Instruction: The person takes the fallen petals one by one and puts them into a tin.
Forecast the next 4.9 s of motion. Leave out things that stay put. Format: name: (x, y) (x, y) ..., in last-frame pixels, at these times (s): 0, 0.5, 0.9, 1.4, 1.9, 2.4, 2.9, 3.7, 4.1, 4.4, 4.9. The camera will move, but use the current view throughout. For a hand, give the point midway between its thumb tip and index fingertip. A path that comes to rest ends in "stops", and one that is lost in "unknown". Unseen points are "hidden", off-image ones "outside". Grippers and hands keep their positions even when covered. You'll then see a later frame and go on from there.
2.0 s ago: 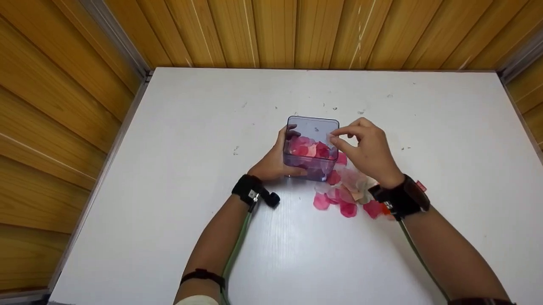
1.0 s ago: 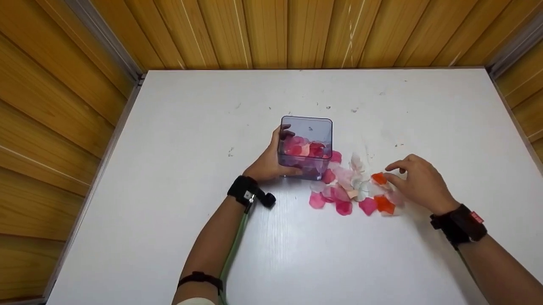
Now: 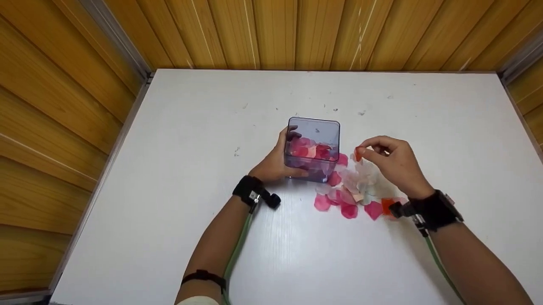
small orange petal: (358, 154) (325, 139) (309, 147) stops
white petal: hidden hidden hidden (371, 191) (376, 191) (380, 163) (322, 144) hidden hidden hidden hidden
thin whitish petal: hidden hidden hidden hidden hidden hidden hidden hidden (345, 145) (327, 137) hidden
right hand: (363, 152) (331, 138) (335, 133) (389, 164) (389, 196) (388, 167) (333, 145) (354, 170) (356, 157) (341, 147) (345, 141)

